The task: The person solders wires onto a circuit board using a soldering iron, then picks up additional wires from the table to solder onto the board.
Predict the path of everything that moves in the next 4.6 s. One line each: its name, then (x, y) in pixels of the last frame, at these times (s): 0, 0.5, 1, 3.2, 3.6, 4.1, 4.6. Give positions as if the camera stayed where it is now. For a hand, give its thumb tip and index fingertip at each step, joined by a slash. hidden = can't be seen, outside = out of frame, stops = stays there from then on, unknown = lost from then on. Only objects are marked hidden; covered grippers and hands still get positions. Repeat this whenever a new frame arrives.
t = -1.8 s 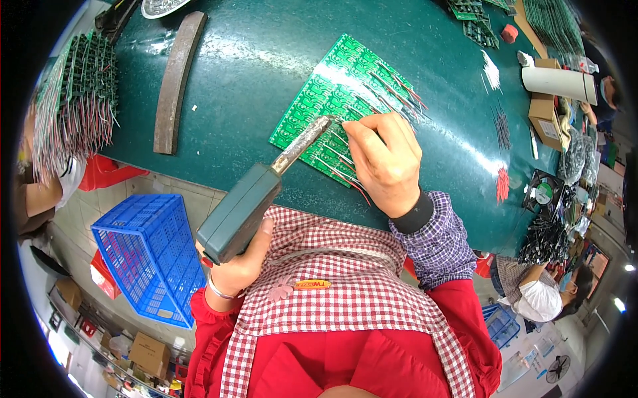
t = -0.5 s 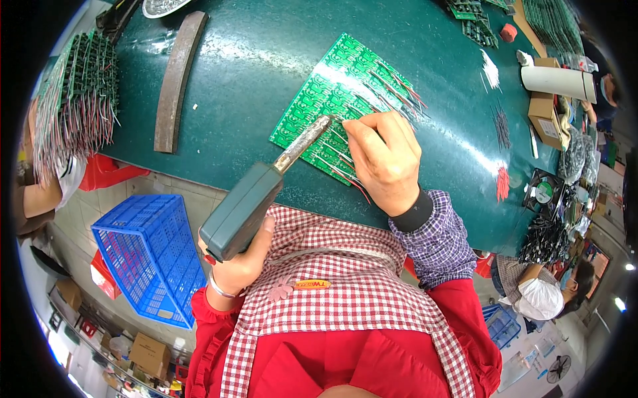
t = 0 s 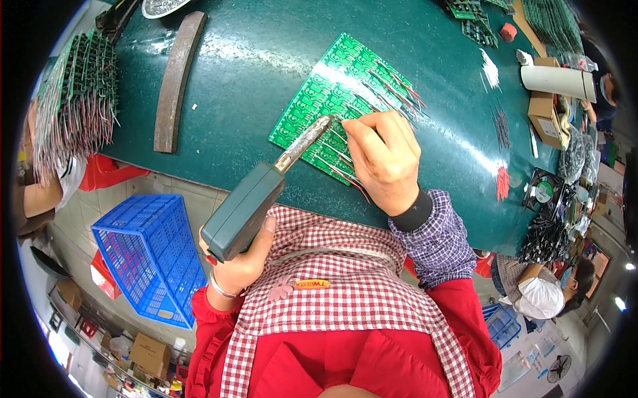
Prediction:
dark green soldering gun: (255, 196) (252, 197) (251, 197) (256, 205) (249, 207) (252, 207) (243, 210)
left hand: (268, 224)/(261, 209) (269, 224)/(261, 213) (268, 226)/(258, 213) (269, 232)/(261, 221) (265, 234)/(258, 222) (268, 234)/(260, 224) (261, 236)/(251, 223)

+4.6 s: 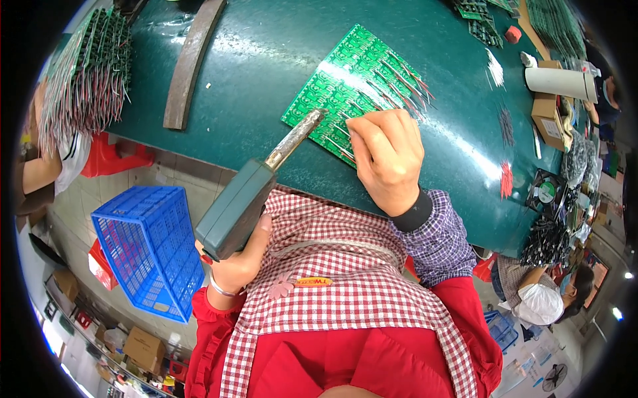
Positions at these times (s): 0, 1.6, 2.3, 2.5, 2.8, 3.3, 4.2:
dark green soldering gun: (248, 193) (249, 201) (228, 187) (232, 183) (227, 190) (237, 193) (248, 208)
short black wire: hidden hidden hidden hidden hidden (492, 96) (335, 139)
left hand: (265, 221)/(256, 207) (262, 228)/(255, 212) (247, 216)/(235, 193) (249, 211)/(239, 190) (248, 216)/(234, 193) (256, 223)/(244, 200) (265, 234)/(255, 222)
right hand: (356, 131)/(357, 125) (348, 136)/(349, 133) (434, 133)/(439, 131) (492, 114)/(493, 114) (494, 106)/(496, 108) (484, 101)/(487, 100) (340, 144)/(346, 144)

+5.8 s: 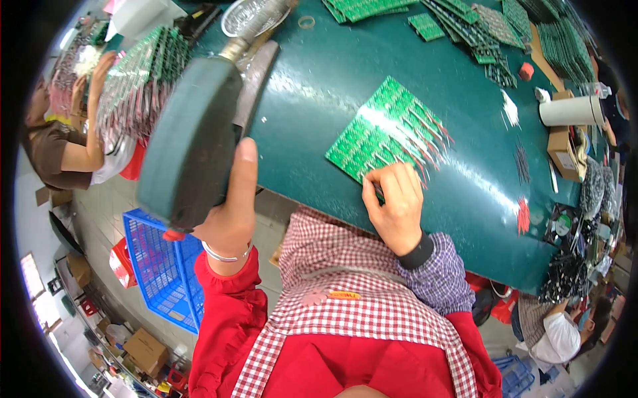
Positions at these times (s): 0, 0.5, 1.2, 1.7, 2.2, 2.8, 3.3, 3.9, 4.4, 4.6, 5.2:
dark green soldering gun: (204, 114) (213, 64) (247, 117) (244, 126) (245, 129) (245, 125) (249, 123) (263, 129) (301, 129) (312, 137) (328, 149)
bunch of short red wires: (522, 216) (522, 216) (522, 216) (524, 211) (527, 207) (524, 200) (522, 200) (512, 202) (430, 105) (416, 101) (414, 103)
left hand: (242, 144)/(207, 125) (239, 96)/(228, 81) (268, 151)/(263, 137) (266, 158)/(260, 140) (268, 163)/(260, 144) (271, 158)/(262, 138) (274, 157)/(266, 137) (292, 163)/(270, 127) (320, 169)/(304, 132) (331, 174)/(316, 140) (332, 179)/(330, 152)
right hand: (372, 179)/(375, 182) (483, 179)/(489, 184) (514, 221)/(518, 224) (518, 219)/(521, 222) (519, 216)/(522, 214) (513, 213)/(514, 210) (511, 214)/(510, 212) (516, 210)/(516, 209) (437, 124)/(436, 115) (421, 123)/(421, 114) (420, 124)/(419, 112)

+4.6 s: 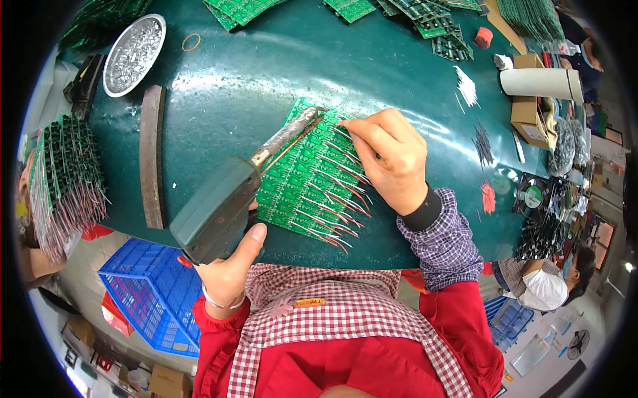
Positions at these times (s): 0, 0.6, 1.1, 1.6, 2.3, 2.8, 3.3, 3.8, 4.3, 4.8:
dark green soldering gun: (229, 194) (253, 197) (257, 197) (248, 199) (246, 211) (250, 212) (246, 215) (253, 211) (247, 216) (246, 215)
bunch of short red wires: (343, 121) (341, 124) (340, 123) (338, 128) (334, 135) stops
left hand: (261, 231)/(236, 195) (267, 228)/(255, 203) (269, 226)/(264, 207) (269, 225)/(259, 214) (265, 236)/(253, 224) (267, 237)/(258, 229) (263, 241)/(254, 224) (270, 239)/(259, 229) (264, 241)/(254, 224) (266, 242)/(256, 231)

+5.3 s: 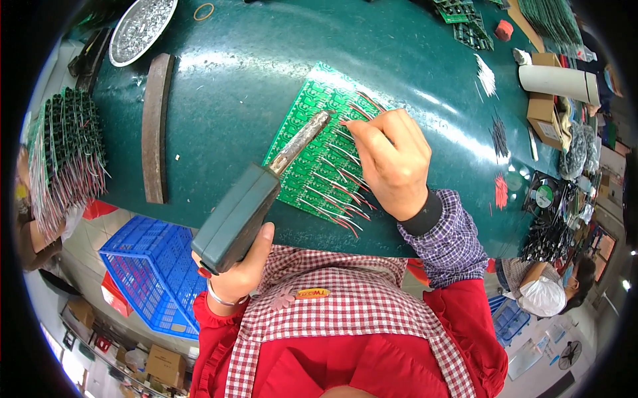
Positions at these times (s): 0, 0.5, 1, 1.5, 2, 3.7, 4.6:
dark green soldering gun: (249, 201) (256, 202) (246, 205) (257, 202) (249, 205) (247, 216) (249, 216)
left hand: (267, 227)/(255, 213) (272, 229)/(261, 218) (263, 231)/(252, 212) (274, 231)/(265, 222) (269, 232)/(256, 217) (263, 244)/(251, 225) (265, 244)/(254, 226)
right hand: (360, 135)/(358, 129) (360, 135)/(358, 128) (359, 134)/(359, 129) (358, 132)/(360, 130) (358, 133)/(360, 131) (354, 144)/(355, 143) (354, 144)/(356, 142)

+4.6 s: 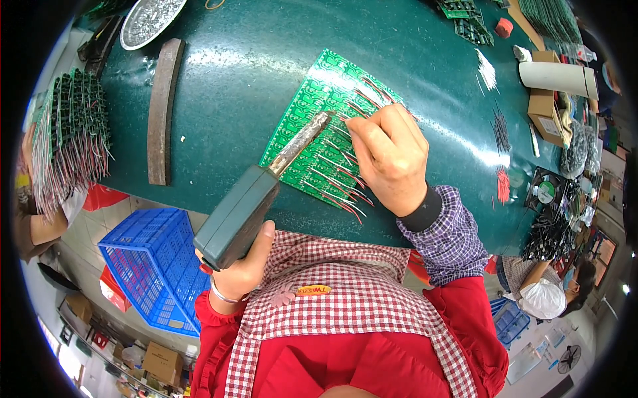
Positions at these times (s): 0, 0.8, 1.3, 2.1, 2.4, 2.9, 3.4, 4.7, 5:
left hand: (266, 230)/(256, 211) (269, 227)/(258, 212) (272, 225)/(260, 210) (274, 225)/(263, 212) (274, 225)/(263, 214) (272, 226)/(259, 214) (265, 225)/(252, 207) (263, 234)/(251, 217) (268, 235)/(260, 224)
right hand: (357, 130)/(359, 127) (357, 130)/(360, 127) (359, 131)/(359, 126) (356, 129)/(360, 128) (356, 129)/(360, 128) (355, 129)/(360, 127) (355, 130)/(360, 128) (354, 140)/(354, 135) (351, 141)/(352, 138)

